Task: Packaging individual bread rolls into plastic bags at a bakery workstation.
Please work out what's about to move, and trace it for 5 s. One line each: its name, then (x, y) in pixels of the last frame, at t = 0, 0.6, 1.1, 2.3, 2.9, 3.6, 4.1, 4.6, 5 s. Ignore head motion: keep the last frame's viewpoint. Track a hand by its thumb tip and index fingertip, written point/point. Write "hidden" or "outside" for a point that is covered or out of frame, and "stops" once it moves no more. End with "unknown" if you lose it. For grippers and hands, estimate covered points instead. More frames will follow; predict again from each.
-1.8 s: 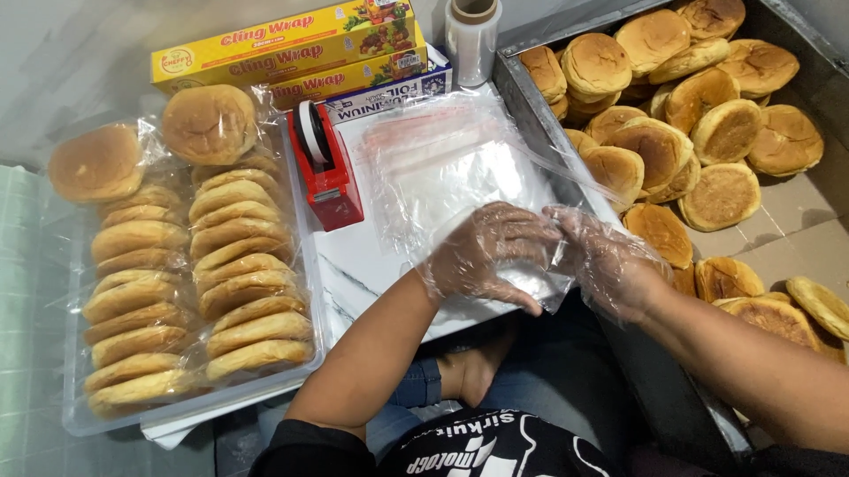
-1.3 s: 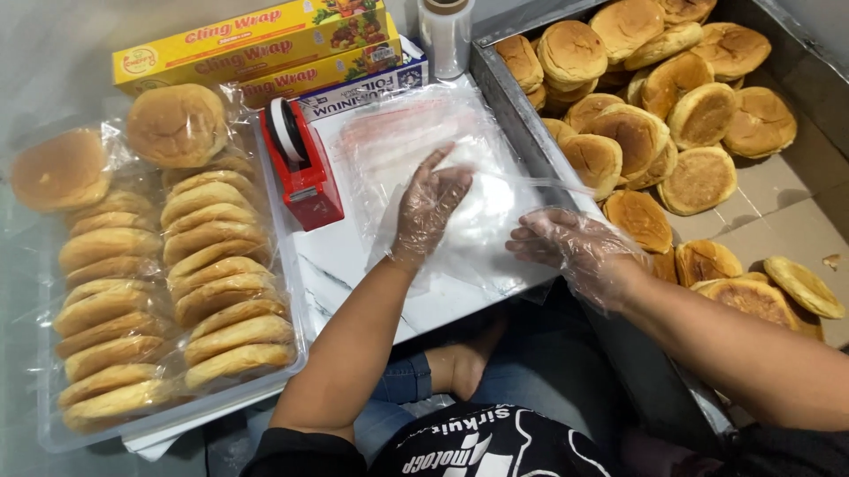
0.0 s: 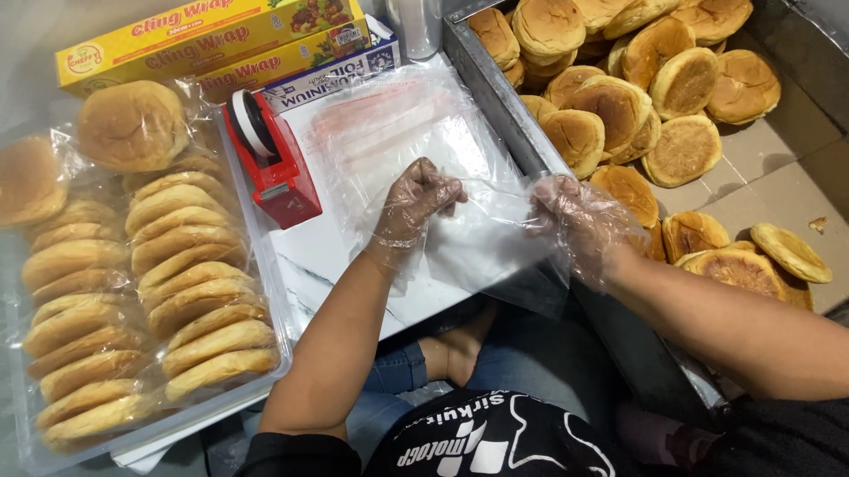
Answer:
clear plastic bag: (497, 241) (494, 238) (496, 239) (480, 328) (495, 204) (508, 219) (515, 220) (512, 217) (511, 211)
left hand: (457, 183)/(437, 184) (451, 175)/(436, 182) (464, 188)/(464, 184) (486, 225)/(491, 239) (386, 178)/(464, 146) (458, 186)/(489, 176) (464, 190)/(488, 164) (459, 200)/(474, 153) (472, 254)/(451, 149)
right hand: (538, 188)/(533, 206) (541, 183)/(539, 202) (576, 172)/(543, 182) (516, 334)/(468, 318) (539, 205)/(529, 176) (554, 192)/(508, 177) (594, 207)/(535, 150) (599, 174)/(540, 140) (544, 219)/(532, 180)

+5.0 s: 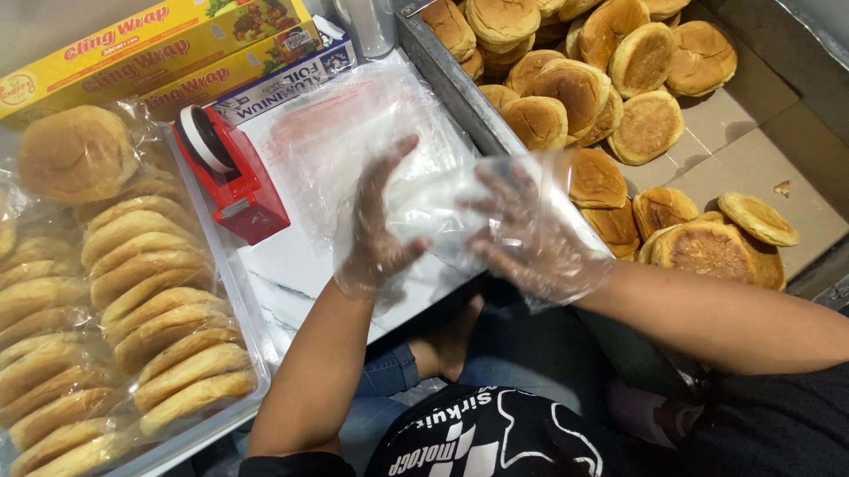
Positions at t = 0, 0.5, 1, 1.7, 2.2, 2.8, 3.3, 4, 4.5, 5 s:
clear plastic bag: (471, 205) (481, 194) (477, 206) (457, 217) (464, 213) (457, 224) (457, 225) (461, 220) (472, 217) (458, 210)
round golden bread roll: (757, 219) (757, 219) (757, 219) (757, 219) (757, 219) (739, 215) (689, 209) (557, 195) (483, 202) (459, 196)
left hand: (435, 254)/(402, 149) (465, 214)/(462, 204) (499, 261)/(502, 218) (435, 193)/(425, 197) (431, 203)/(424, 200) (424, 205)/(417, 204) (422, 209)/(414, 207) (421, 201)/(422, 193) (425, 208)/(441, 190) (482, 240)/(492, 226)
right hand: (504, 211)/(492, 172) (471, 245)/(488, 239) (467, 255)/(468, 236) (465, 269)/(434, 240) (690, 121)/(708, 81) (716, 195)/(774, 181) (783, 193)/(781, 190) (586, 175)/(530, 156) (513, 203)/(495, 173) (489, 222)/(484, 186)

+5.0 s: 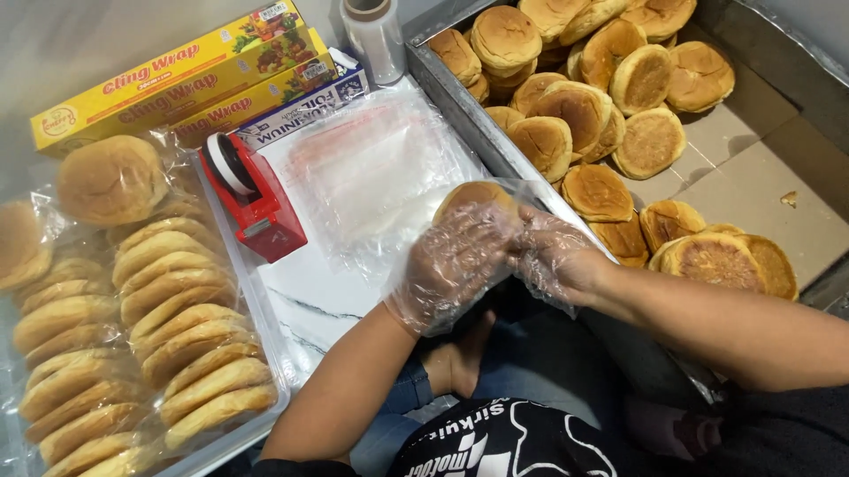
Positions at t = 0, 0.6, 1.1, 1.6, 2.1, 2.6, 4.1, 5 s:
clear plastic bag: (475, 225) (485, 206) (490, 213) (491, 223) (495, 220) (493, 232) (489, 220) (483, 218)
round golden bread roll: (475, 212) (483, 201) (481, 208) (475, 215) (462, 217) (457, 235) (456, 226) (449, 223)
left hand: (499, 252)/(509, 239) (467, 220)/(441, 201) (430, 192)/(411, 164) (461, 225)/(461, 204) (464, 217)/(456, 194) (458, 223)/(465, 211) (470, 219)/(455, 204) (461, 211)/(448, 196)
right hand: (505, 236)/(499, 202) (495, 216)/(485, 190) (500, 233)/(497, 188) (512, 226)/(509, 189) (484, 239)/(507, 201) (491, 248)/(514, 198) (522, 221)/(525, 215) (558, 161)/(564, 145)

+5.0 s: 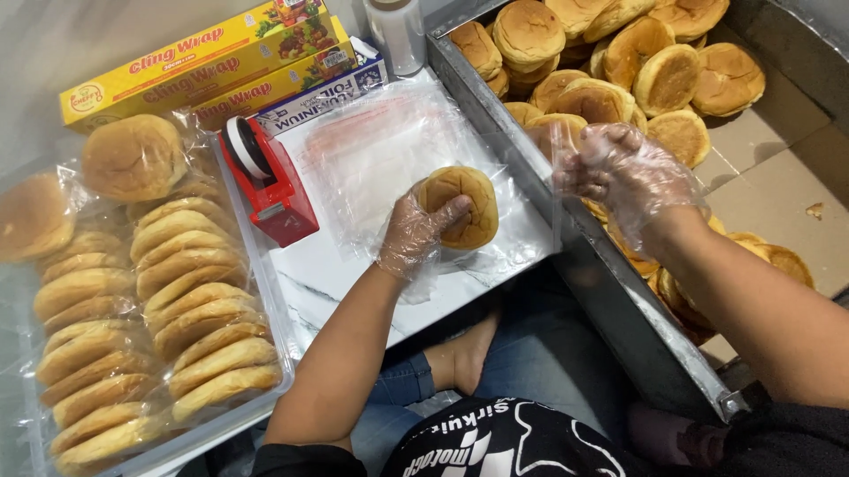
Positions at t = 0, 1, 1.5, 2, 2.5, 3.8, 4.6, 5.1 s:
clear plastic bag: (494, 205) (450, 155) (495, 169) (507, 174) (501, 179) (493, 176) (488, 191) (487, 192)
round golden bread roll: (459, 207) (429, 180) (471, 194) (500, 197) (495, 204) (496, 201) (491, 215) (489, 218)
left hand: (473, 197)/(460, 182) (422, 168)/(416, 162) (477, 180)/(477, 163) (467, 197)/(460, 163) (470, 193)/(465, 173) (450, 171)/(467, 166) (400, 166)/(429, 155) (478, 200)/(477, 183)
right hand: (573, 149)/(580, 134) (512, 222)/(509, 185) (490, 213)/(491, 194) (524, 181)/(527, 171) (541, 186)/(545, 176) (512, 194)/(516, 180) (513, 190)/(517, 181) (523, 187)/(523, 181)

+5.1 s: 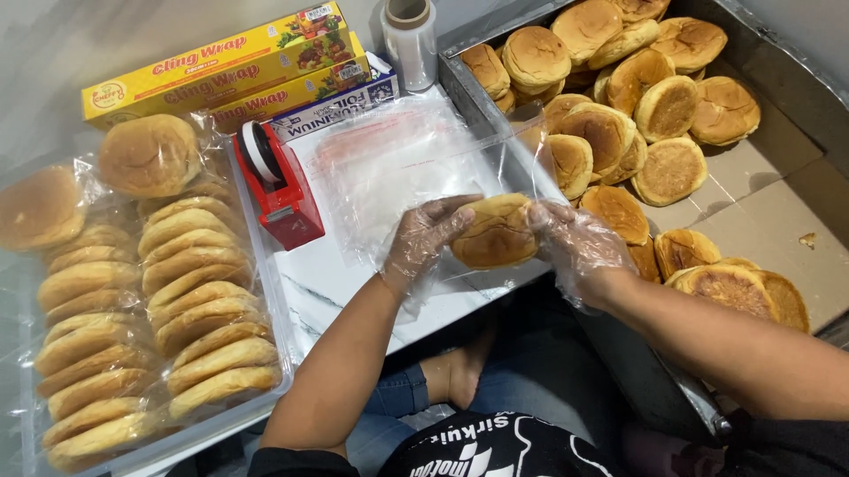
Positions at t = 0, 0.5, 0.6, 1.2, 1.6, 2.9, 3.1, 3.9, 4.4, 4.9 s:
clear plastic bag: (494, 205) (506, 225) (507, 224) (500, 215) (490, 218) (494, 216) (493, 212) (491, 235) (480, 242) (482, 234)
round golden bread roll: (495, 231) (501, 252) (503, 252) (497, 238) (486, 228) (492, 219) (491, 221) (488, 239) (478, 241) (482, 230)
left hand: (484, 213)/(484, 197) (492, 232)/(494, 216) (491, 232)/(494, 216) (458, 183)/(485, 193) (440, 184)/(455, 192) (443, 185)/(451, 205) (438, 179)/(449, 205) (447, 203)/(433, 221) (452, 211)/(436, 227) (456, 192)/(436, 196)
right hand: (529, 203)/(529, 197) (550, 192)/(545, 191) (563, 187)/(560, 183) (525, 213)/(526, 210) (540, 213)/(546, 202) (548, 193)/(557, 206) (546, 198)/(558, 213) (539, 232)/(561, 245) (491, 274)/(493, 234) (518, 256)/(502, 229)

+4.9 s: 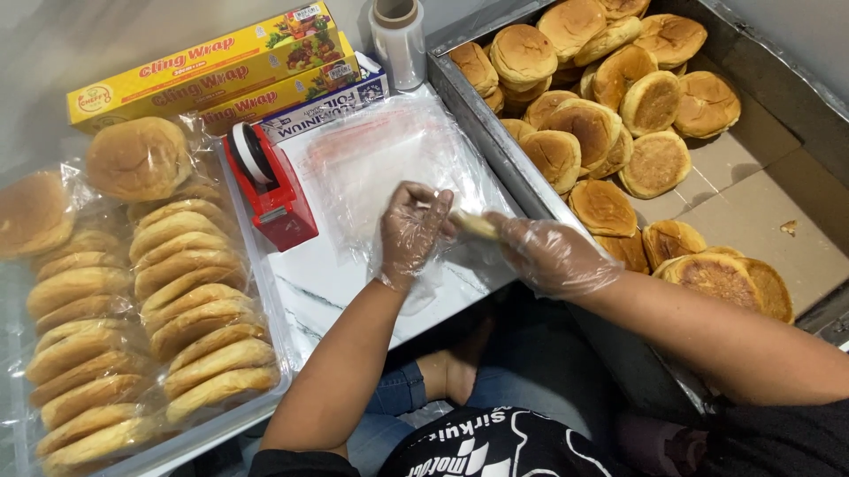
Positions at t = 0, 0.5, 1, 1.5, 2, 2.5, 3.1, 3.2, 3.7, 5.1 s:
clear plastic bag: (475, 231) (479, 219) (478, 223) (488, 235) (493, 243) (490, 285) (489, 270) (487, 257) (485, 248) (426, 186)
round golden bread roll: (475, 227) (479, 222) (476, 224) (485, 239) (489, 245) (492, 290) (485, 274) (481, 259) (479, 248) (420, 179)
left hand: (448, 189)/(428, 194) (481, 226)/(486, 194) (493, 226)/(479, 184) (490, 244)/(476, 176) (498, 246)/(491, 220) (497, 293)/(497, 269) (495, 274)/(495, 263) (491, 259)/(486, 245) (488, 239)/(479, 224) (406, 160)/(390, 161)
right hand: (511, 251)/(494, 225) (491, 235)/(493, 208) (477, 265)/(469, 246) (476, 255)/(477, 229) (512, 189)/(504, 196) (506, 244)/(504, 209) (527, 202)/(522, 199) (533, 205)/(524, 191) (530, 199)/(537, 194) (496, 313)/(484, 293)

